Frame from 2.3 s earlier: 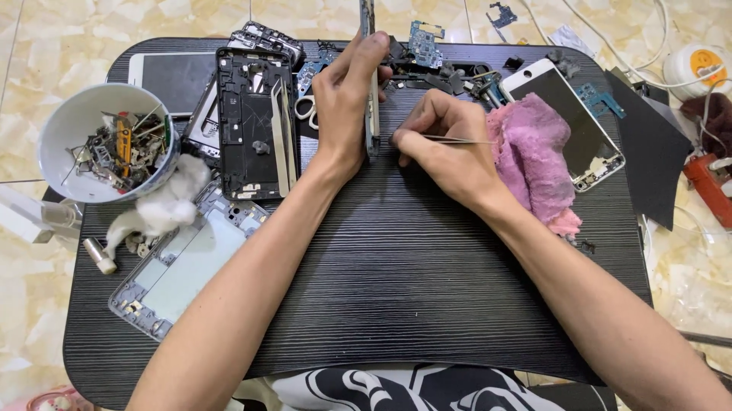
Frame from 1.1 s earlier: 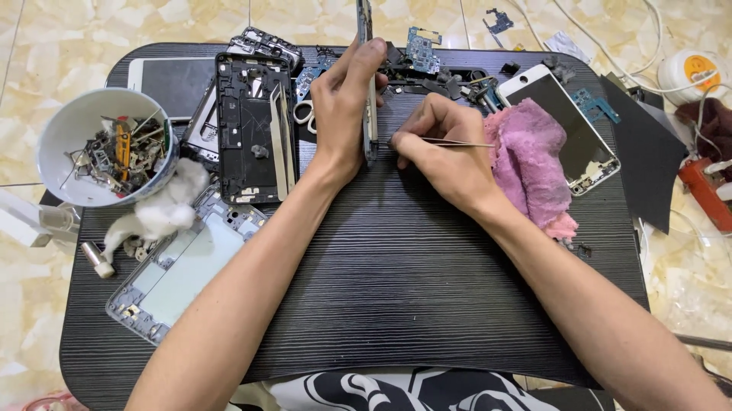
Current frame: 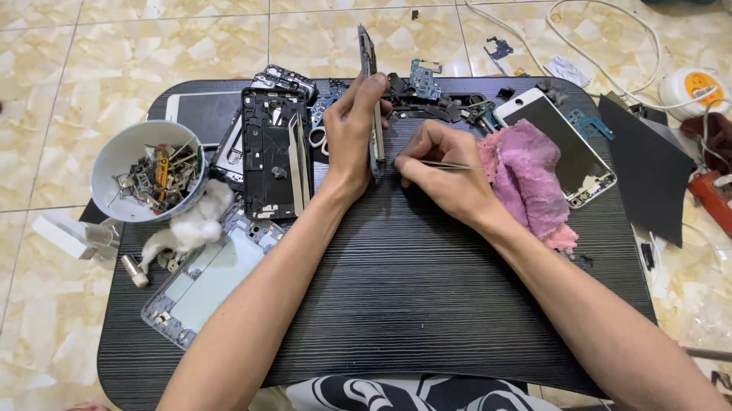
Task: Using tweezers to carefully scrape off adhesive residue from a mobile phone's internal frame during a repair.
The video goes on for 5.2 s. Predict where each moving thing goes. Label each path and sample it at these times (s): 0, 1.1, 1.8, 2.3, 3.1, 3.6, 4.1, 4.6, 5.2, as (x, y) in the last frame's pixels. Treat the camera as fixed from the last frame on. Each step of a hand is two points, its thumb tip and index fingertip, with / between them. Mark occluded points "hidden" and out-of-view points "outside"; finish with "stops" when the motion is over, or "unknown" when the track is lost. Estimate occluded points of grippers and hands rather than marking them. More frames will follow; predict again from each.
metal tweezers: (433, 163) (439, 164) (444, 159) (448, 147) (448, 150) (445, 154) (445, 155) (441, 159) (449, 157)
left hand: (382, 85)/(396, 85) (386, 89)/(398, 80) (389, 95)/(400, 82) (393, 99)/(400, 78) (395, 102)/(400, 78) (392, 99)/(398, 79) (387, 98)/(395, 78) (379, 85)/(390, 82) (333, 93)/(407, 101)
right hand: (402, 164)/(417, 168) (407, 163)/(422, 167) (405, 161)/(419, 165) (410, 149)/(426, 151) (410, 154)/(426, 156) (406, 157)/(422, 160) (406, 157)/(422, 160) (408, 151)/(424, 157) (415, 147)/(429, 153)

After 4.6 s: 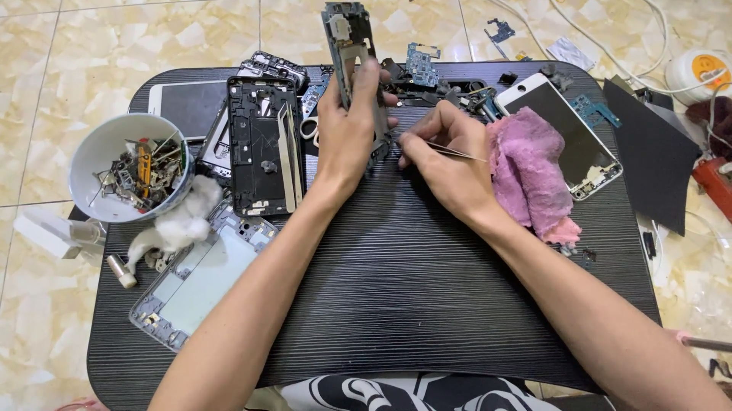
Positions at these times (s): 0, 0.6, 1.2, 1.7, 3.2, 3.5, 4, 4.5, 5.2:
left hand: (373, 69)/(385, 67) (323, 76)/(404, 86) (327, 73)/(399, 85) (320, 74)/(391, 78) (324, 69)/(393, 83) stops

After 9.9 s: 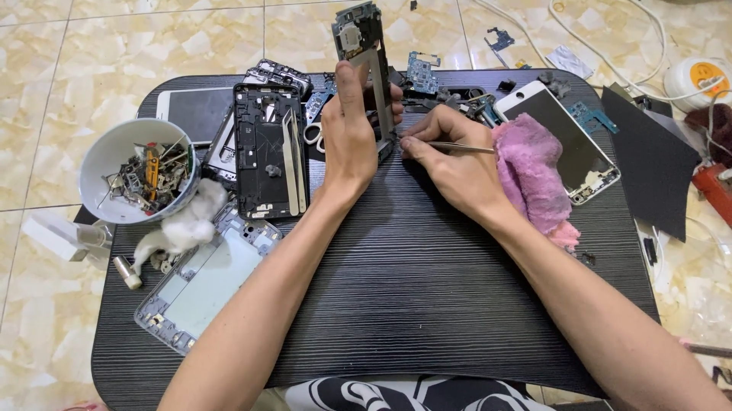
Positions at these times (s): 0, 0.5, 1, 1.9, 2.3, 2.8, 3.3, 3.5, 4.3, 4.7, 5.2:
gray phone internal frame: (368, 86) (368, 87) (365, 84) (356, 90) (348, 92) (343, 93) (348, 92) (351, 92) stops
metal tweezers: (445, 145) (448, 142) (442, 143) (455, 132) (455, 133) (457, 128) (452, 128) (450, 129) (451, 128) (440, 137) (438, 141)
left hand: (340, 77)/(400, 89) (340, 79)/(401, 94) (338, 78)/(398, 91) (316, 79)/(382, 60) (298, 86)/(373, 51) (295, 97)/(374, 60) (300, 92)/(382, 62) (306, 95)/(383, 62) (313, 99)/(389, 73) (319, 98)/(393, 74) (319, 96)/(393, 75)
right hand: (409, 145)/(422, 153) (408, 147)/(422, 154) (406, 146)/(417, 149) (418, 134)/(426, 130) (416, 131)/(426, 129) (417, 128)/(428, 128) (414, 126)/(429, 130) (415, 127)/(430, 131) (415, 125)/(425, 124) (411, 133)/(425, 133) (408, 135)/(419, 133)

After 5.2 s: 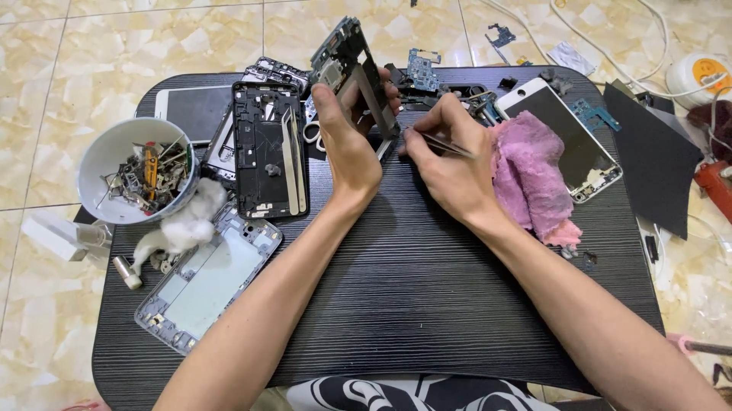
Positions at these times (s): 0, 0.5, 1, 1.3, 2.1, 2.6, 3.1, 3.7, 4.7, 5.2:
gray phone internal frame: (356, 92) (348, 98) (355, 93) (359, 87) (367, 87) (360, 79) (368, 83) (375, 86) stops
metal tweezers: (438, 142) (442, 138) (446, 133) (452, 134) (446, 133) (445, 139) (443, 135) (444, 140) stops
left hand: (318, 97)/(393, 75) (302, 88)/(384, 78) (322, 78)/(380, 54) (326, 71)/(387, 56) (369, 68)/(394, 71) (365, 63)/(389, 94) (365, 63)/(395, 66) (374, 65)/(402, 72) (382, 75)/(407, 75) (385, 72)/(409, 78)
right hand: (408, 135)/(419, 133) (411, 133)/(422, 128) (412, 145)/(426, 132) (412, 143)/(431, 141) (409, 142)/(419, 133) (407, 144)/(420, 147) (403, 143)/(412, 142) (406, 147)/(423, 149) stops

